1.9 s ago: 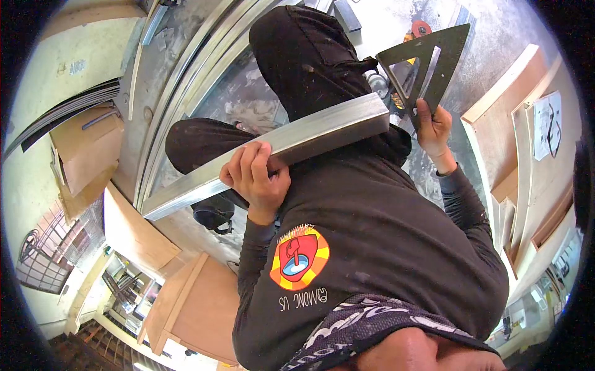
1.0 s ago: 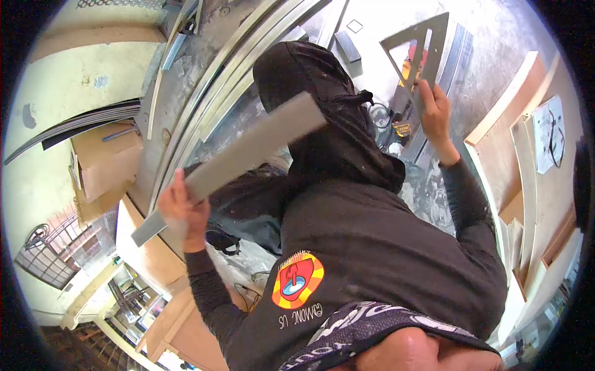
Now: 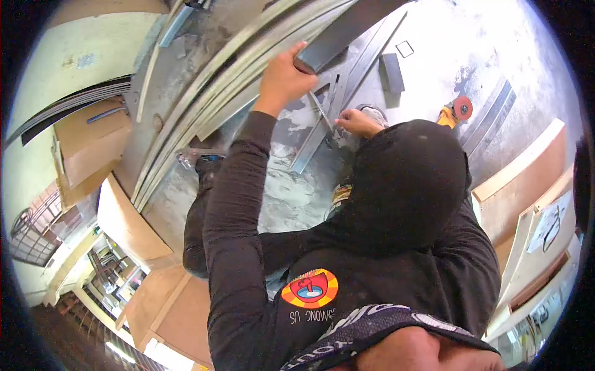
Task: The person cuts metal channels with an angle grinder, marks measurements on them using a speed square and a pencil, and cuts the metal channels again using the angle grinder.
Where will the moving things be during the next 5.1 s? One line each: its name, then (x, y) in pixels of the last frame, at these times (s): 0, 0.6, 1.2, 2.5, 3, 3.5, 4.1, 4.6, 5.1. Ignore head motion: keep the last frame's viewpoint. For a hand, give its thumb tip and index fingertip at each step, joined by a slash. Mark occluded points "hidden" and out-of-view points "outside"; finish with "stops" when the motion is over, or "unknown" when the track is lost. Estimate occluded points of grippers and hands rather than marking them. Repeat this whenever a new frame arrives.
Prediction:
rectangular metal tube: (316, 54) (303, 94) (285, 99) (278, 123) stops
black and orange safety glasses: (550, 225) (550, 225) (550, 225) (555, 222) (563, 254) outside (328, 370) hidden hidden
left hand: (315, 78)/(303, 45) (304, 107)/(295, 89) (294, 106)/(267, 86) (270, 294)/(267, 280) (267, 312)/(251, 323) outside/(239, 369) outside outside (169, 310)/(130, 251)
right hand: (336, 123)/(341, 123) (337, 128)/(330, 123) (415, 120)/(413, 116) (546, 225)/(556, 225) (556, 272)/(563, 254) outside (393, 366)/(399, 369) outside (476, 133)/(477, 128)

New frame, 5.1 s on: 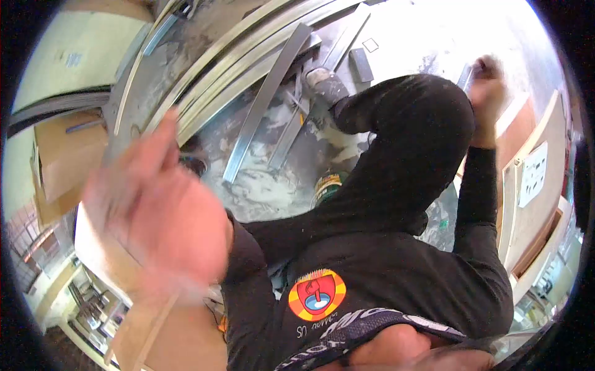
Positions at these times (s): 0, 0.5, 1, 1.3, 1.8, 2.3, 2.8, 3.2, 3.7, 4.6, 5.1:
rectangular metal tube: (260, 105) (268, 92) (270, 86) (263, 72) (291, 63) stops
yellow angle grinder: hidden (417, 98) (426, 91) (404, 62) (397, 68) (384, 30) (395, 48) (404, 58) (402, 58) (417, 78) (417, 81)
left hand: (147, 229)/(115, 143) (271, 110)/(255, 92) (264, 94)/(263, 73) (253, 73)/(259, 55) (288, 58)/(295, 38) (427, 71)/(415, 60) (414, 72)/(405, 71) (409, 90)/(397, 76) (410, 91)/(401, 81) (283, 60)/(287, 45) (283, 60)/(287, 45)
right hand: (442, 82)/(442, 80) (407, 97)/(407, 102) (417, 91)/(419, 85) (392, 60)/(398, 60) (388, 62)/(389, 63) (373, 22)/(380, 27) (384, 44)/(392, 46) (418, 42)/(399, 47) (410, 38)/(402, 41) (403, 75)/(404, 54) (403, 77)/(409, 56)

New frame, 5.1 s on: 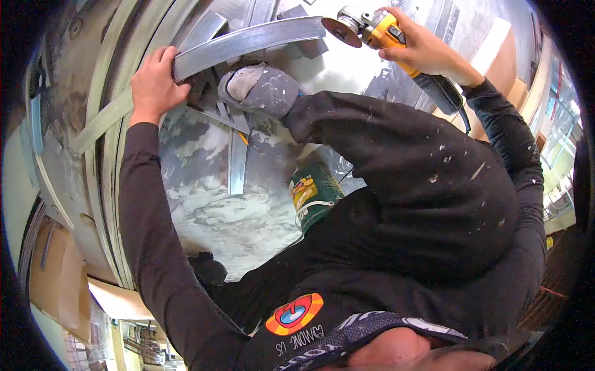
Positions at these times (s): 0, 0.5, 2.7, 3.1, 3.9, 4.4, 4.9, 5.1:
yellow angle grinder: (400, 48) (394, 53) (397, 60) (396, 60) (396, 58) (394, 58) (395, 62) (399, 60)
left hand: (182, 75)/(177, 51) (188, 79)/(189, 46) unknown
right hand: (382, 51)/(384, 9) (379, 58)/(381, 18) (382, 67)/(380, 26) stops

